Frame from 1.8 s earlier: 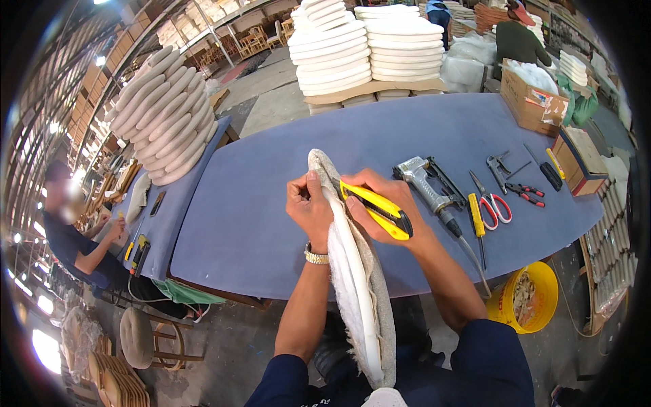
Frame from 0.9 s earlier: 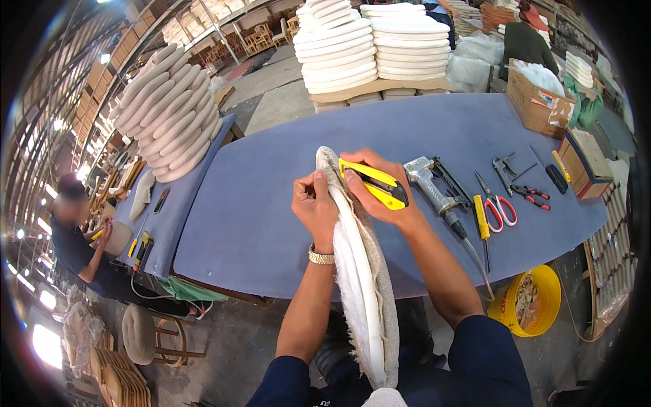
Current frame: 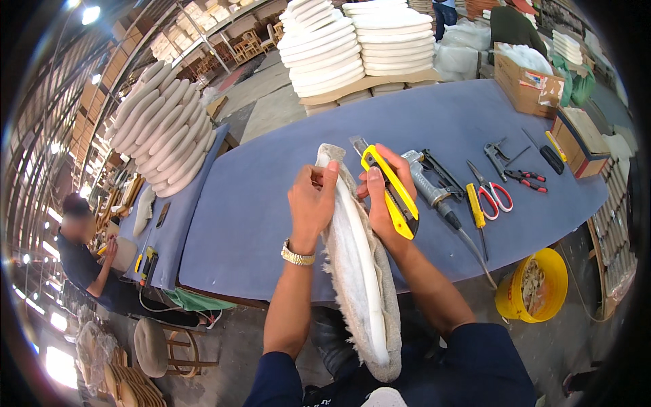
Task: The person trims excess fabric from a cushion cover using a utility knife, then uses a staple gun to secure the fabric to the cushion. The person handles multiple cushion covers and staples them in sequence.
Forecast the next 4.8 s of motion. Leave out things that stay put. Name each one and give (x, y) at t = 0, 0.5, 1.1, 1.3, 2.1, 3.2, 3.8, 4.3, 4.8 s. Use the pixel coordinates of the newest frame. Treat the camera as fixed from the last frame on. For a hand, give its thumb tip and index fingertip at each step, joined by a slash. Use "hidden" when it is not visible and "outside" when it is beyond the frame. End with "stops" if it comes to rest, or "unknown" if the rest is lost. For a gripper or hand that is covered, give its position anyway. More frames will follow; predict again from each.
beige fabric-covered cushion: (358, 259) (354, 263) (355, 267) (355, 265) (352, 267) (339, 267) (340, 275) (345, 270) (351, 268)
yellow and black utility knife: (390, 190) (396, 198) (380, 205) (376, 204) (379, 228) (374, 259) (356, 216) (357, 213) (372, 216)
left hand: (337, 165)/(324, 178) (345, 174)/(325, 176) (321, 177)/(315, 184) (320, 178)/(316, 187) (308, 182)/(308, 191) (320, 174)/(308, 184) (290, 196)/(294, 211) (300, 192)/(304, 208) (302, 188)/(307, 204)
right hand: (372, 171)/(377, 148) (382, 177)/(389, 158) (355, 191)/(356, 173) (349, 191)/(349, 174) (351, 215)/(351, 200) (347, 243)/(344, 224) (326, 205)/(325, 188) (330, 202)/(326, 186) (343, 205)/(342, 189)

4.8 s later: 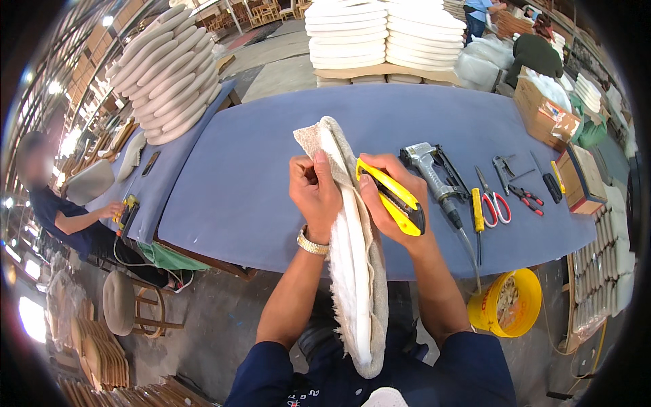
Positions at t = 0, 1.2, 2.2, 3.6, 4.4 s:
beige fabric-covered cushion: (355, 246) (356, 246) (349, 246) (342, 251) (356, 250)
yellow and black utility knife: (392, 196) (401, 220) (412, 282) (406, 257) (402, 255)
left hand: (320, 154)/(321, 172) (320, 155)/(320, 169) (316, 148)/(321, 164) (317, 183)/(318, 209) (337, 186)/(335, 211)
right hand: (364, 179)/(366, 162) (368, 201)/(376, 183) (385, 261)/(385, 239) (377, 235)/(378, 208) (377, 233)/(378, 209)

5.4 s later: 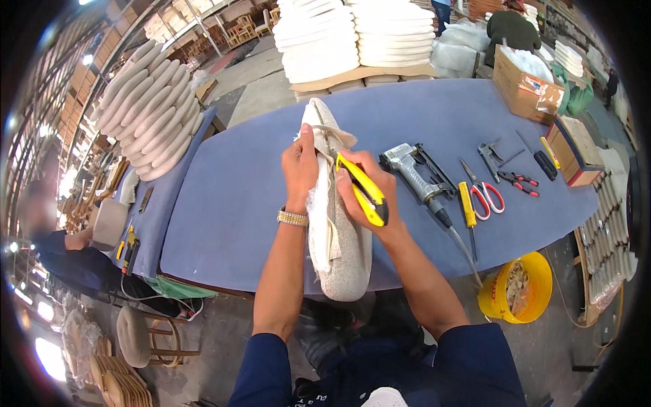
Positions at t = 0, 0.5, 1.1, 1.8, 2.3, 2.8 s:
beige fabric-covered cushion: (334, 201) (339, 197) (362, 191) (366, 194) (370, 197) (368, 201)
yellow and black utility knife: (363, 188) (394, 179) (403, 169) (407, 176) (418, 186) (422, 203)
left hand: (311, 126)/(315, 156) (330, 142)/(319, 153) (355, 139)/(349, 150) (355, 140)/(351, 152) (359, 140)/(355, 153) (362, 136)/(357, 147)
right hand: (342, 173)/(344, 156) (372, 161)/(373, 148) (379, 154)/(380, 142) (382, 159)/(381, 148) (389, 172)/(390, 160) (396, 187)/(397, 170)

